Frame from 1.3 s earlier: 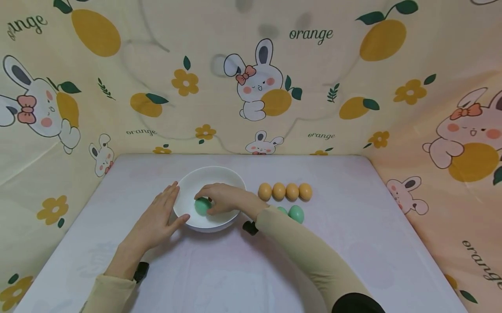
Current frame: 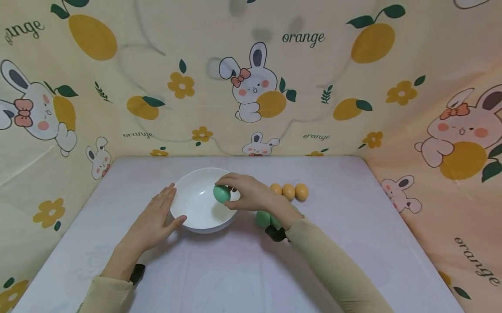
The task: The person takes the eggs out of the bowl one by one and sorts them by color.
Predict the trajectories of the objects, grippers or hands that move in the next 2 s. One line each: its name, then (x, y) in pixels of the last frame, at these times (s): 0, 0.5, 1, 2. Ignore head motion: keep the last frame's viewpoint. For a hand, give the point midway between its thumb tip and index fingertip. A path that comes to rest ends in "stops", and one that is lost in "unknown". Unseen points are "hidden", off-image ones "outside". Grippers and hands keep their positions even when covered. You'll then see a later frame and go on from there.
green egg: (222, 194) (248, 189) (277, 193) (309, 210)
right hand: (225, 195) (252, 191) (281, 194) (314, 210)

